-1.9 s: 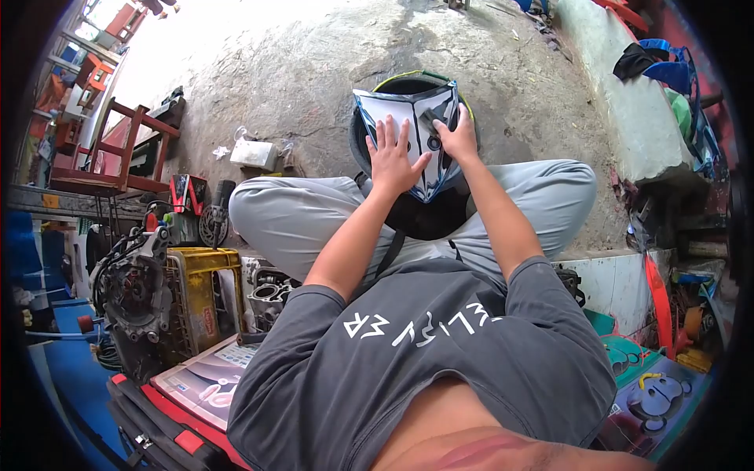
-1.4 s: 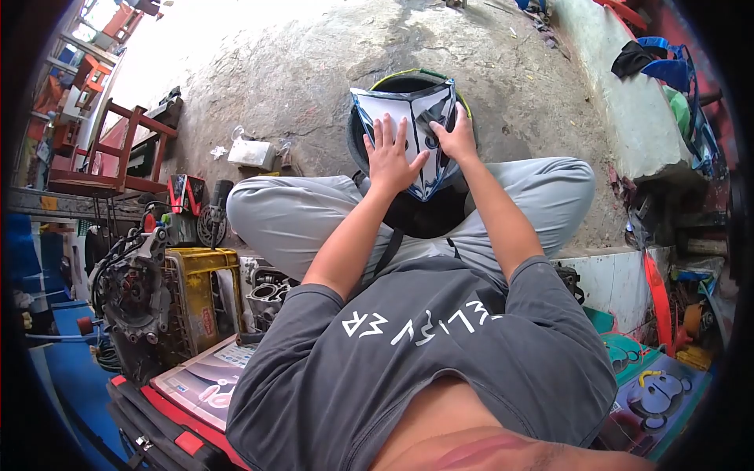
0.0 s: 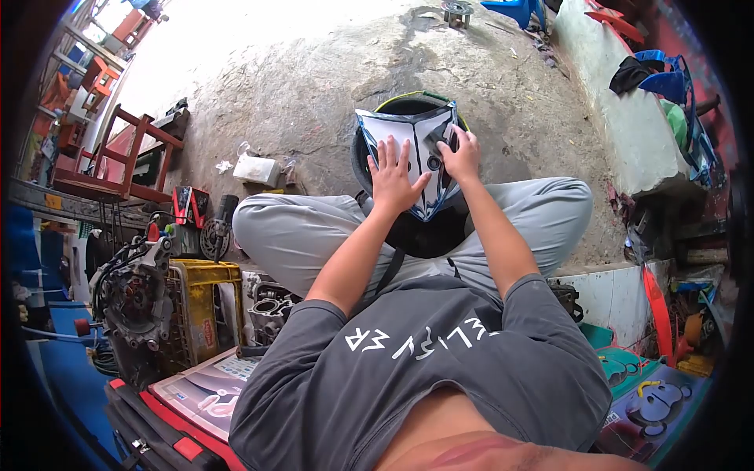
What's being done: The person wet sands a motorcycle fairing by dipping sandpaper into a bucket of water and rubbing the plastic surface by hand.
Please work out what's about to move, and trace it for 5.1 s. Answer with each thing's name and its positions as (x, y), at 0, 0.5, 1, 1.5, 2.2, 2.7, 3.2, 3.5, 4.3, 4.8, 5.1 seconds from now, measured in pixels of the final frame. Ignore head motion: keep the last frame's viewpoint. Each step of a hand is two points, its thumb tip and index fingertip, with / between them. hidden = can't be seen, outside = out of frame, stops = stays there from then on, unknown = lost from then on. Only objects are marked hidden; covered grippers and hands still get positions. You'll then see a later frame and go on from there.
small dark sandpaper piece: (437, 138) (429, 142) (430, 143) (433, 139) (432, 136) (465, 67) (468, 75) (461, 86) (458, 92) (454, 108) (452, 119)
right hand: (439, 143)/(453, 125) (433, 145)/(448, 123) (432, 147)/(451, 124) (432, 145)/(453, 124) (437, 138)/(440, 132) (477, 58)/(467, 54) (476, 76)/(462, 64) (467, 88)/(450, 71) (461, 92)/(457, 89) (458, 86)/(455, 84) (450, 105)/(447, 102)

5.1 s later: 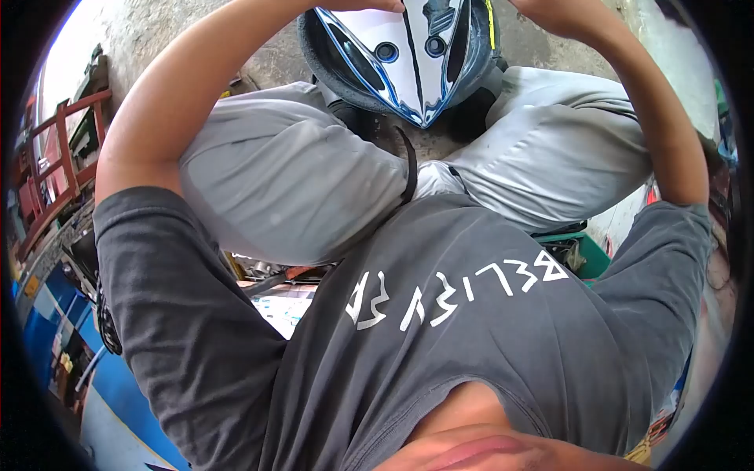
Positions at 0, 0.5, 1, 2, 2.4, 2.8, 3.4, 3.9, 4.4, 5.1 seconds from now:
white and blue motorcycle fairing: (409, 32) (409, 35) (409, 32) (411, 30) (409, 27) (410, 27) (410, 32) (397, 55) (398, 57) (398, 45)
small dark sandpaper piece: outside (464, 20) (458, 22) (435, 22) (436, 9) (436, 11) (468, 1) (465, 42) (436, 2) outside
left hand: (395, 9)/outside (388, 18)/outside (386, 14)/outside (393, 10)/outside (394, 10)/outside (396, 11)/outside outside (389, 22)/(402, 5) (396, 20)/outside outside
right hand: outside (459, 23)/(457, 18) (456, 25)/(461, 26) (444, 36)/(433, 21) (445, 26)/(432, 9) (441, 29)/(433, 16) (469, 6)/outside (466, 47)/(467, 41) (441, 15)/outside (420, 14)/outside

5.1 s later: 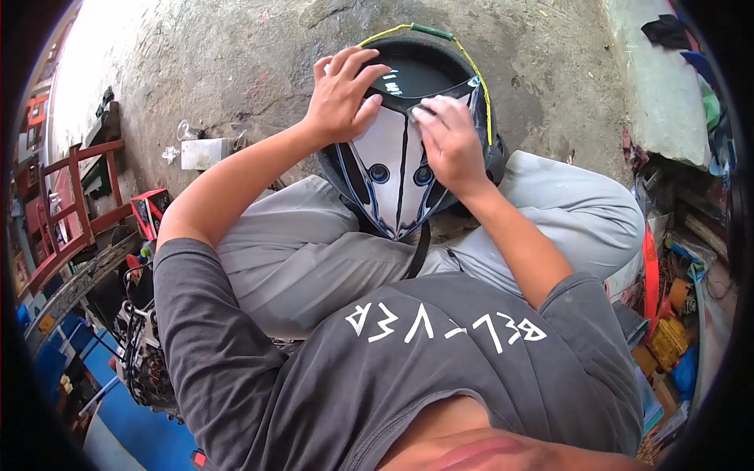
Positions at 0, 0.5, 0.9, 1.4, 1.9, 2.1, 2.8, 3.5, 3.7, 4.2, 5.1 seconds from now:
small dark sandpaper piece: (418, 113) (416, 109) (412, 107) (409, 112) (410, 122) (430, 109) (454, 98) (462, 90) (426, 108) (468, 84) (424, 106)
left hand: (379, 99)/(384, 69) (367, 74)/(358, 42) (367, 80)/(373, 45) (371, 81)/(372, 45) (378, 91)/(376, 47) (384, 141)/(405, 82) (383, 148)/(398, 79) (384, 143)/(389, 68) (384, 143)/(389, 69) (383, 144)/(387, 69) (385, 127)/(372, 57)
right hand: (422, 128)/(415, 112) (421, 127)/(414, 114) (421, 126)/(412, 114) (412, 135)/(407, 121) (412, 142)/(405, 129) (427, 125)/(423, 113) (453, 105)/(453, 96) (460, 101)/(459, 92) (438, 121)/(433, 110) (471, 90)/(469, 84) (429, 122)/(428, 110)

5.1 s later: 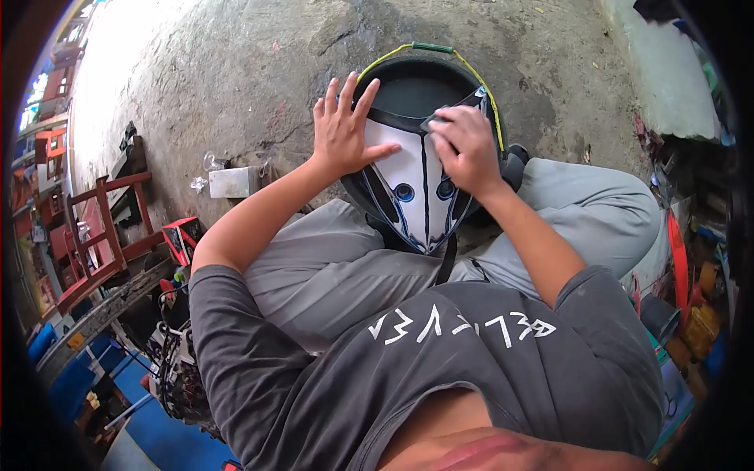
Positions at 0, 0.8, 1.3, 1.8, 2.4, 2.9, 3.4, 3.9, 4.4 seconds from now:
small dark sandpaper piece: (431, 122) (355, 107) (358, 110) (366, 113) (367, 113) (369, 116) (377, 116) (361, 105) (416, 126)
left hand: (399, 146)/(378, 81) (382, 155)/(340, 92) (382, 155)/(333, 92) (382, 155)/(333, 91) (383, 157)/(333, 90) (384, 155)/(334, 86) stops
right hand: (438, 137)/(436, 126) (361, 119)/(358, 102) (370, 126)/(365, 109) (380, 129)/(374, 112) (386, 130)/(374, 114) (381, 133)/(373, 117) (387, 139)/(377, 121) (372, 125)/(362, 101) (423, 146)/(414, 123)

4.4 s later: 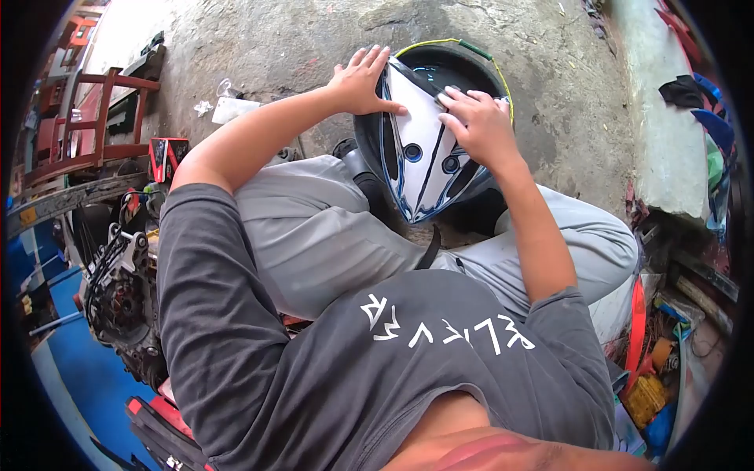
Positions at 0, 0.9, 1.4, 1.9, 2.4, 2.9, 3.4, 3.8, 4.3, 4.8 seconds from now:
white and blue motorcycle fairing: (437, 145) (435, 144) (436, 144) (440, 152) (447, 157) (446, 155) (445, 153) (433, 106) (434, 38) (437, 57)
small dark sandpaper piece: (444, 99) (408, 76) (414, 81) (453, 109) (459, 117) hidden hidden hidden hidden hidden
left hand: (403, 115)/(383, 48) (403, 117)/(384, 51) (404, 117)/(385, 52) (412, 115)/(396, 54) (455, 79)/(427, 37) (435, 78)/(422, 28) (428, 110)/(428, 64) (442, 47)/outside (414, 33)/outside (420, 81)/(405, 29)
right hand: (445, 117)/(443, 98) (409, 95)/(412, 79) (415, 98)/(414, 78) (458, 146)/(455, 108) (462, 134)/(462, 121) (451, 124)/(451, 102) (470, 110)/(471, 89) (475, 90)/(477, 86) (474, 49)/(480, 56) (480, 58)/(494, 56)

